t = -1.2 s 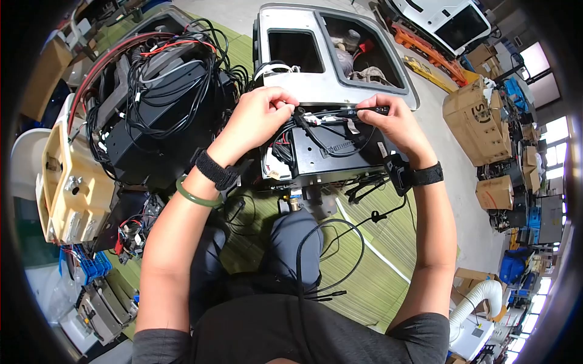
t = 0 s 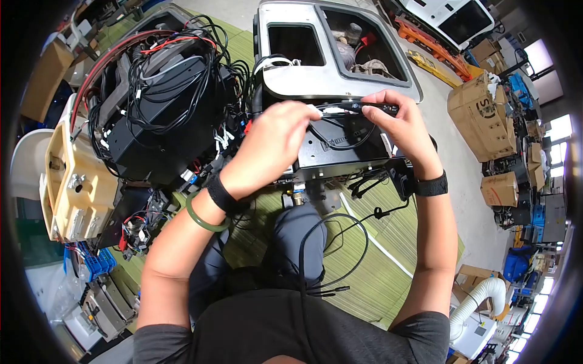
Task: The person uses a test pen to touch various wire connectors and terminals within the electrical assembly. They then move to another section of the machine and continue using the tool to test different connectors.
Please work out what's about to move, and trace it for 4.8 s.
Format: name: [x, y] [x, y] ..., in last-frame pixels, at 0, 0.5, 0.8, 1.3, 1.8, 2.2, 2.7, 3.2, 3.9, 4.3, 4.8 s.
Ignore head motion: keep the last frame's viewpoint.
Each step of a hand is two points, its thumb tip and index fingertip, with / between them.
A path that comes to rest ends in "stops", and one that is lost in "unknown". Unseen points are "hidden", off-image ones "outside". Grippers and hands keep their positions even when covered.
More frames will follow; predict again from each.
black test pen: [366, 107] [352, 111] [350, 117] [347, 117] [345, 119] [346, 120] [346, 122] [347, 124] [345, 131] [345, 134] [357, 138]
left hand: [305, 123]/[315, 115] [236, 16]/[254, 12] [235, 16]/[253, 17] [296, 84]/[294, 87] [289, 88]/[287, 90] [288, 90]/[285, 91] [288, 88]/[284, 92] [285, 89]/[282, 95] [286, 94]/[284, 98] [288, 98]/[286, 103] [289, 104]/[287, 110]
right hand: [366, 110]/[365, 105] [347, 114]/[349, 108] [345, 122]/[347, 114] [343, 122]/[346, 114] [342, 124]/[345, 115] [341, 127]/[346, 118] [342, 127]/[346, 120] [343, 130]/[348, 123] [340, 136]/[345, 129] [341, 140]/[346, 131] [358, 148]/[365, 138]

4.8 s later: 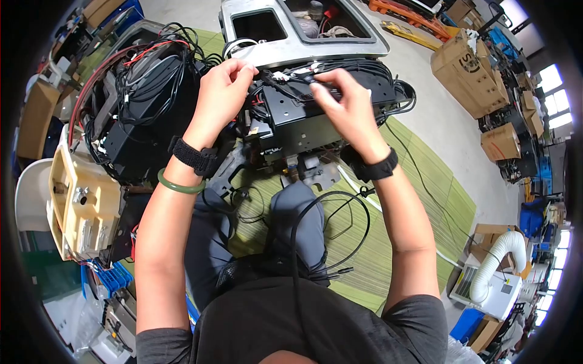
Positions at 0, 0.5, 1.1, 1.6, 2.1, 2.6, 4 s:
black test pen: [317, 82] [397, 111] [398, 114] [395, 112] stops
left hand: [251, 68]/[251, 76] [287, 61]/[287, 69] [330, 63]/[328, 68] [331, 64]/[328, 69] [331, 63]/[330, 70] [327, 63]/[327, 67] [321, 61]/[321, 67]
right hand: [319, 90]/[325, 81] [397, 114]/[400, 111] [398, 118]/[402, 114] [394, 115]/[398, 111] [393, 114]/[395, 111] [391, 117]/[393, 115] [392, 117]/[393, 115]

